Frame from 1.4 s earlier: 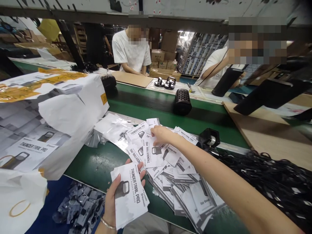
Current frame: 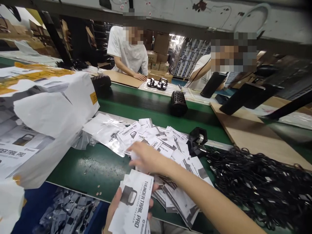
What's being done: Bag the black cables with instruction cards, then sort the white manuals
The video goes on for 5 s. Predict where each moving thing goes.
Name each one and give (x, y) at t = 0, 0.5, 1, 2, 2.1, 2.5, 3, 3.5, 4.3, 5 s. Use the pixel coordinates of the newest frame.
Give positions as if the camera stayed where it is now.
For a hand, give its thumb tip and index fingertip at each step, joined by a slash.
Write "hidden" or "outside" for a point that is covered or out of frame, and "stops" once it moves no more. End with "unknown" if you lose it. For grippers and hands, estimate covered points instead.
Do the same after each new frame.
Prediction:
stack of white manuals: (133, 205) (118, 193) (128, 204) (120, 193) (119, 191) (120, 187) (120, 188) (118, 189) (105, 191) (108, 193)
white manual: hidden hidden hidden (132, 126) (131, 118) hidden hidden hidden hidden hidden
left hand: (123, 183)/(148, 181) (111, 169)/(138, 167) (122, 186)/(140, 184) (112, 175)/(128, 165) (111, 174)/(126, 164) (112, 171)/(125, 162) (103, 167)/(121, 158) (100, 170)/(117, 159) (90, 178)/(102, 164) (90, 177)/(111, 161)
right hand: (132, 165)/(127, 154) (144, 142)/(143, 142) (121, 180)/(121, 163) (130, 116)/(132, 118) (129, 111)/(131, 114) (132, 134)/(129, 127) (134, 138)/(132, 132) (133, 147)/(132, 147) (121, 157)/(128, 152) (141, 142)/(142, 135)

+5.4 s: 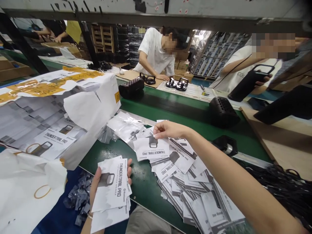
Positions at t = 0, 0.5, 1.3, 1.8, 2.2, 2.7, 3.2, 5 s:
stack of white manuals: (111, 192) (106, 196) (113, 198) (128, 193) (125, 187) (135, 201) (148, 217) (104, 165)
white manual: (152, 147) (107, 188) (112, 193) (127, 187) (124, 181) hidden hidden hidden
white manual: hidden hidden (151, 139) (148, 127) (152, 117) (135, 197) hidden hidden
left hand: (104, 170)/(129, 161) (92, 179)/(122, 160) (104, 178)/(122, 161) (117, 169)/(132, 159) (113, 166)/(127, 155) (121, 179)/(138, 170) unknown
right hand: (155, 138)/(154, 137) (125, 157)/(125, 155) (156, 147)/(151, 145) (154, 123)/(150, 123) (162, 111)/(160, 112) (146, 168)/(142, 164) (145, 208)/(141, 197) (171, 160)/(168, 149)

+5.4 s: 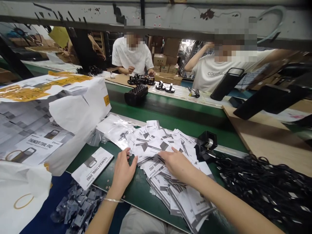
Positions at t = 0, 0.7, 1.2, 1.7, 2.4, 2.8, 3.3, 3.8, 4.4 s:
stack of white manuals: hidden (155, 151) (131, 172) (135, 175) (144, 189) (132, 188) (132, 181) (135, 189) (125, 187)
white manual: hidden hidden hidden hidden hidden (165, 146) (174, 144) (158, 153) (125, 184)
left hand: (136, 156)/(131, 149) (135, 152)/(129, 146) (126, 163)/(128, 156) (126, 165)/(132, 157) (139, 176)/(146, 163) (118, 171)/(134, 157) (124, 165)/(137, 155) (130, 161)/(147, 158) (115, 166)/(134, 159)
right hand: (166, 158)/(158, 154) (162, 146)/(160, 147) (150, 150)/(148, 140) (151, 149)/(151, 143) (157, 149)/(150, 147) (165, 145)/(167, 141) (173, 139)/(178, 141) (168, 146)/(166, 146) (149, 152)/(147, 154)

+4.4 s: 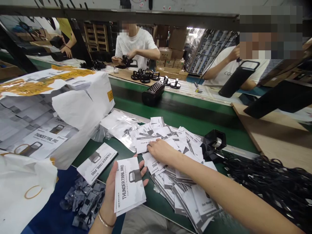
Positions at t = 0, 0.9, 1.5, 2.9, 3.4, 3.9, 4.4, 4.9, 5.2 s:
stack of white manuals: (130, 185) (127, 179) (134, 183) (137, 190) (141, 193) (141, 199) (145, 211) (142, 197) (139, 199)
white manual: hidden hidden hidden (159, 150) (149, 158) (142, 195) (145, 210) (142, 194) hidden
left hand: (119, 163)/(138, 157) (118, 167)/(128, 153) (127, 169)/(134, 155) (130, 170)/(138, 155) (133, 164)/(149, 159) (136, 167)/(149, 162) (137, 193)/(151, 183) (137, 171)/(148, 163) (130, 164)/(152, 163)
right hand: (154, 150)/(152, 152) (154, 144)/(151, 147) (164, 147)/(171, 142) (165, 154)/(162, 142) (162, 150)/(158, 155) (156, 178)/(151, 186) (160, 152)/(157, 143) (167, 141)/(163, 139) (158, 166)/(145, 174)

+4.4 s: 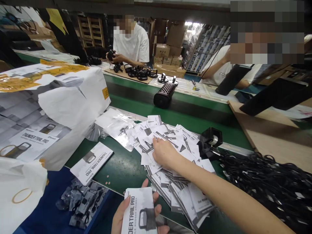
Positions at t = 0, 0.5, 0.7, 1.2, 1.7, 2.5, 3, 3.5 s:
stack of white manuals: (140, 212) (137, 197) (134, 200) (137, 194) (133, 180) (130, 194) (133, 185) (135, 179)
white manual: (140, 211) (137, 195) hidden hidden hidden hidden hidden hidden
left hand: (133, 194)/(147, 183) (133, 171)/(144, 163) (125, 164)/(148, 163) (130, 170)/(144, 162) (124, 165)/(136, 156) (119, 171)/(133, 159) unknown
right hand: (156, 151)/(154, 142) (163, 139)/(160, 138) (153, 165)/(140, 174) (159, 157)/(153, 144) (164, 155)/(158, 141) (165, 157)/(159, 147) (162, 159)/(162, 154) (164, 142)/(167, 148)

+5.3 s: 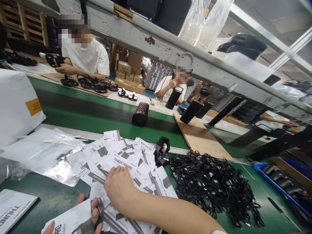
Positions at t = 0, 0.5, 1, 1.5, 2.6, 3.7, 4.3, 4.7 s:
white manual: hidden hidden hidden hidden (109, 171) (109, 171) (109, 171) (104, 154)
right hand: (113, 190)/(110, 169) (97, 232)/outside (113, 170)/(122, 158) (124, 153)/(128, 158) outside/(70, 189) (18, 209)/(29, 191) (116, 173)/(118, 167) (109, 150)/(106, 146)

